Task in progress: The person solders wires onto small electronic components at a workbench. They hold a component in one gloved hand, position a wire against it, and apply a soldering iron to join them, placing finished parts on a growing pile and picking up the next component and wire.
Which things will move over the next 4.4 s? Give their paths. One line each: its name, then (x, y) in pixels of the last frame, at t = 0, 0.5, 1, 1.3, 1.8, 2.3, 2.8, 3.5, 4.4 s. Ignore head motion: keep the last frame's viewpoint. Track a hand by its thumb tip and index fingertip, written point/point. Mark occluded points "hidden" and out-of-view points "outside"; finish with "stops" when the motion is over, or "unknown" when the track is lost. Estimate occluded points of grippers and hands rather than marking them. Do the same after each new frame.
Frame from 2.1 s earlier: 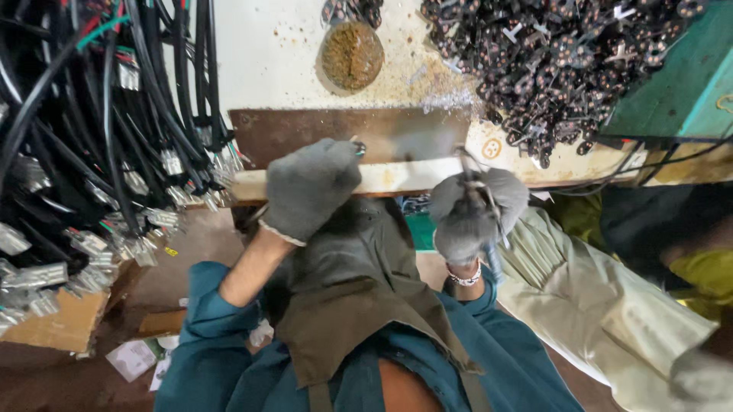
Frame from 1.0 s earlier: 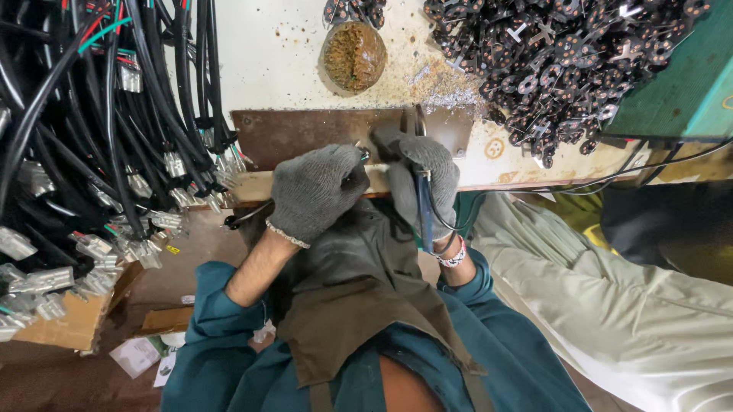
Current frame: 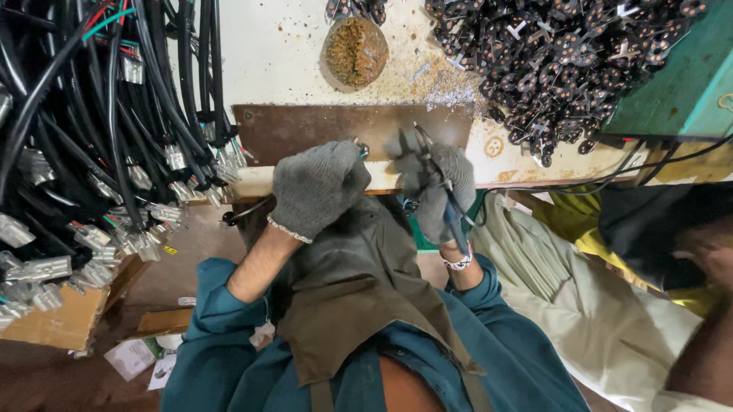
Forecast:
blue-handled soldering iron: (444, 188) (435, 187) (433, 181) (398, 164) (399, 206) (413, 186) (420, 182) (420, 180) (398, 185)
black cable with red and green wires: (251, 209) (251, 208) (251, 208) (249, 208) (354, 138) (351, 151) (361, 163) (361, 160) (350, 165)
small round black component: (362, 149) (360, 147) (360, 148) (359, 144) (356, 137) (349, 139) (360, 141) (359, 139) (347, 155)
left hand: (358, 162)/(349, 164) (358, 159)/(350, 161) (359, 162)/(353, 157) (358, 160)/(349, 160) (354, 147)/(344, 150) (351, 179)/(351, 165) (355, 172)/(355, 166) (357, 170)/(354, 163) (345, 183)/(341, 175)
right hand: (424, 182)/(424, 157) (408, 172)/(411, 161) (399, 167)/(404, 155) (371, 154)/(396, 138) (367, 176)/(381, 183) (371, 173)/(384, 167) (371, 169)/(403, 151) (376, 171)/(407, 154) (365, 173)/(392, 161)

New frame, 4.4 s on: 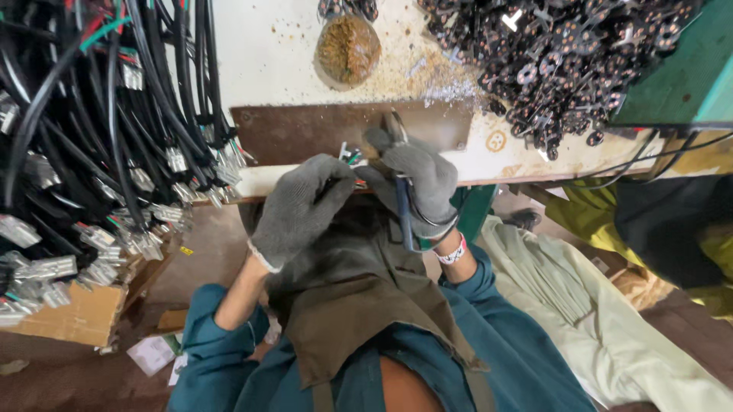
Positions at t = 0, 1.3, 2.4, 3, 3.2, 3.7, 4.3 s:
blue-handled soldering iron: (402, 183) (403, 179) (405, 214) (405, 211) (409, 210) (404, 208) (414, 211)
black cable with red and green wires: (353, 164) (359, 151) (262, 210) stops
small round black component: (349, 153) (367, 152) stops
left hand: (347, 181)/(344, 174) (354, 158)/(353, 149) (356, 161)/(352, 159) stops
right hand: (369, 172)/(395, 159) (360, 168)/(387, 149) (388, 204)/(385, 187) (386, 202)/(385, 192) (387, 198)/(387, 187) (384, 197)/(383, 184) (393, 199)/(394, 184)

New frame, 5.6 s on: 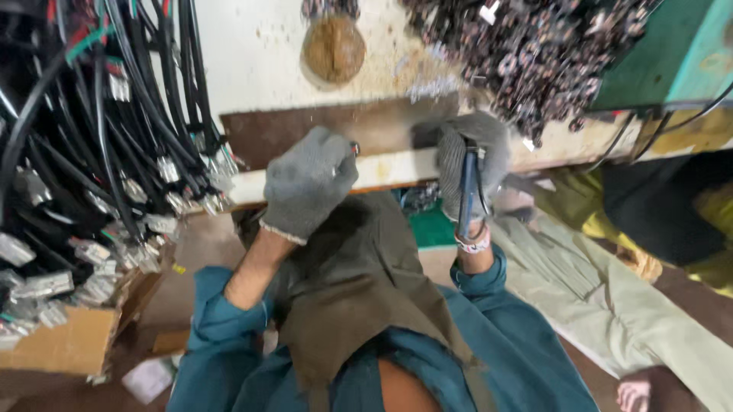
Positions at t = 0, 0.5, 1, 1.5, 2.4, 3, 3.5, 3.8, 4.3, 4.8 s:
blue-handled soldering iron: (471, 166) (430, 158) (388, 190) (434, 179) (401, 156) (444, 147) (428, 156) (440, 183) (413, 190) (421, 204)
black cable with red and green wires: (254, 215) (240, 215) (241, 216) (262, 213) (348, 154) hidden hidden hidden hidden hidden
small round black component: (354, 149) (338, 145) (340, 147) (360, 148) (357, 147) hidden hidden hidden hidden hidden
left hand: (347, 151)/(343, 156) (329, 150)/(326, 154) (331, 153)/(328, 156) (352, 151)/(346, 155) (342, 166)/(333, 147) (397, 82)/(384, 39) (189, 147)/(169, 118) (326, 224)/(327, 200) (342, 199)/(341, 187) (347, 204)/(347, 185)
right hand: (442, 134)/(458, 123) (398, 142)/(421, 124) (384, 174)/(379, 156) (413, 171)/(416, 170) (369, 149)/(393, 128) (413, 133)/(438, 116) (394, 138)/(420, 126) (399, 165)/(401, 157) (364, 187)/(395, 164) (364, 194)/(379, 181)

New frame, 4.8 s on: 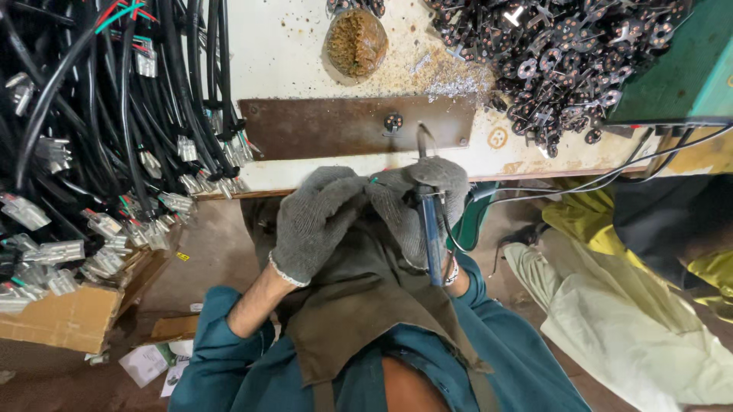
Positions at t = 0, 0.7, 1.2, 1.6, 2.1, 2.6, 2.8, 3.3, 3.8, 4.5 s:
blue-handled soldering iron: (429, 206) (427, 190) (421, 211) (427, 191) (425, 184) (437, 184) (434, 183) (411, 168) (418, 172) (425, 200)
black cable with red and green wires: (369, 182) (341, 193) (367, 200) (341, 194) (342, 192) (352, 190) (349, 190) (315, 82) (322, 157) (352, 168)
small round black component: (393, 121) (393, 121) (393, 121) (393, 121) (393, 121) (393, 121) (393, 121) (387, 131) (383, 140) (375, 143)
left hand: (356, 201)/(358, 181) (359, 197)/(357, 192) (361, 198)/(361, 201) (361, 195)/(359, 185) (366, 193)/(366, 185) (373, 192)/(369, 183) (376, 187)/(370, 180) (335, 76)/(322, 72) (347, 150)/(342, 143) (369, 157)/(364, 144)
right hand: (374, 193)/(389, 181) (376, 191)/(407, 162) (380, 183)/(402, 196) (392, 171)/(424, 155) (383, 188)/(414, 160) (386, 184)/(423, 157) (390, 186)/(424, 161) (384, 144)/(407, 138) (383, 156)/(408, 144) (404, 180)/(408, 171)

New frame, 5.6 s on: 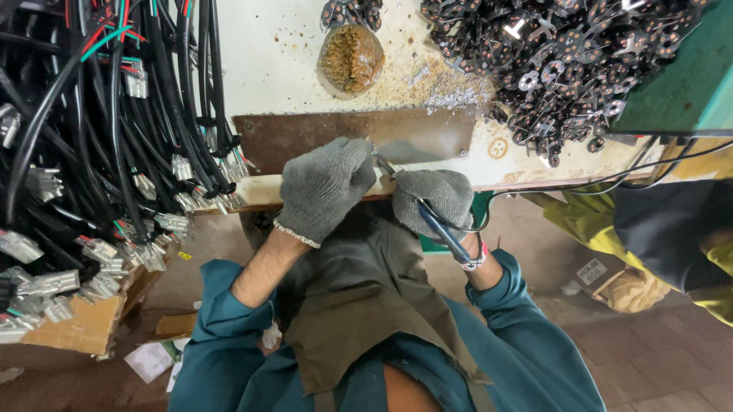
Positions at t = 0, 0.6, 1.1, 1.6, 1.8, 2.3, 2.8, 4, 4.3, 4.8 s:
blue-handled soldering iron: (421, 206) (422, 206) (419, 206) (487, 203) (455, 213) (468, 208) (433, 186) (421, 198) (411, 211) (419, 199)
black cable with red and green wires: (266, 219) (352, 180) (264, 219) (353, 179) (247, 219) (256, 217) (257, 221) (358, 154) (359, 174) (364, 185)
small round black component: (373, 152) (373, 152) (373, 152) (370, 151) (351, 156) (363, 156) (364, 162) (358, 145) (361, 160) (357, 158)
left hand: (369, 164)/(367, 149) (371, 174)/(367, 156) (367, 169)/(362, 159) (363, 170)/(364, 155) (347, 170)/(345, 163) (357, 166)/(354, 162) (362, 179)/(355, 169) (362, 167)/(349, 156) (354, 188)/(356, 170) (357, 189)/(356, 188)
right hand: (399, 192)/(402, 182) (397, 191)/(400, 188) (394, 190)/(400, 180) (472, 178)/(463, 177) (433, 183)/(430, 187) (423, 179)/(423, 193) (415, 170)/(426, 155) (378, 186)/(403, 174) (375, 185)/(393, 190) (377, 185)/(395, 174)

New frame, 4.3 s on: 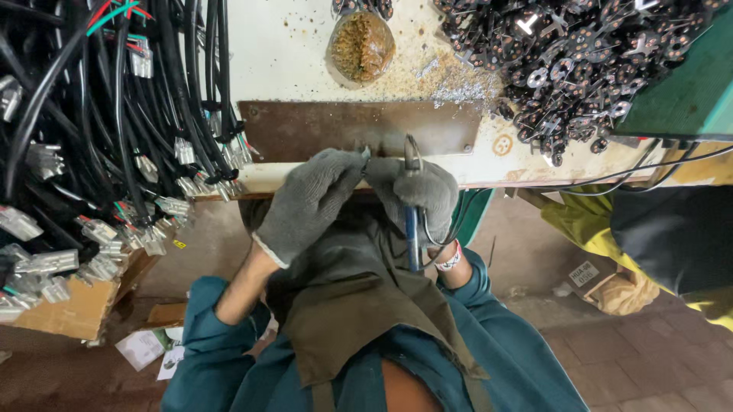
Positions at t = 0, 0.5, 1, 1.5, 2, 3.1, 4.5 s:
blue-handled soldering iron: (411, 206) (420, 195) (426, 188) (427, 184) (430, 180) (436, 177) (409, 180)
black cable with red and green wires: (361, 167) (365, 179) (348, 178) (361, 164) (369, 165) (314, 106) (260, 205)
small round black component: (364, 152) (360, 151) (356, 149) (357, 143) (364, 144) (311, 69) (378, 149)
left hand: (355, 181)/(358, 163) (358, 182)/(357, 181) (362, 182)/(359, 173) (359, 175)/(354, 166) (364, 171)/(361, 167) (331, 98)/(323, 96) (365, 158)/(362, 145)
right hand: (376, 179)/(395, 185) (378, 179)/(397, 169) (381, 177)/(398, 166) (382, 181)/(412, 155) (382, 175)/(418, 152) (390, 166)/(417, 149) (370, 165)/(396, 152)

